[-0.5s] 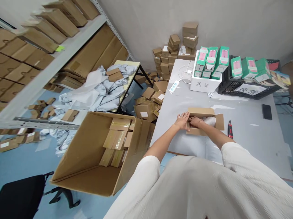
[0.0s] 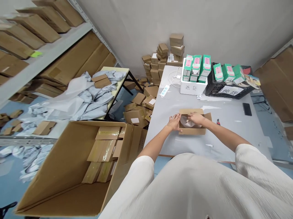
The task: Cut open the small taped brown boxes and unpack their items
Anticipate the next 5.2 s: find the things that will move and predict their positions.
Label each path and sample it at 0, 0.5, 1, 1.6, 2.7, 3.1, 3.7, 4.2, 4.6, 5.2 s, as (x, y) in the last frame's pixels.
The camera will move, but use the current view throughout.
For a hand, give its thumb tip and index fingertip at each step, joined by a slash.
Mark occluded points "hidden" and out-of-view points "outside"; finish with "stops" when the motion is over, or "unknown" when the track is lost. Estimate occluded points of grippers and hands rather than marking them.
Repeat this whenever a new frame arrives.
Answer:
small pink illustrated booklet: hidden (194, 112) (194, 113) (192, 111) (187, 111) (183, 111) (183, 113) (194, 110) (217, 104) (230, 93)
left hand: (183, 132)/(182, 114) (185, 125)/(183, 113) (190, 114)/(190, 114) (187, 112)/(185, 110) (180, 109)/(180, 109) (186, 113)/(186, 114) (179, 112)/(180, 112) (189, 109)/(190, 108) (216, 112)/(213, 106) (229, 99)/(224, 96)
right hand: (189, 120)/(189, 120) (198, 106)/(195, 106) (200, 106)/(198, 101) (196, 111)/(196, 112) (193, 115)/(192, 115) (185, 119)/(184, 119) (190, 117)/(189, 117) (200, 116)/(200, 115) (224, 111)/(222, 110) (236, 100)/(233, 100)

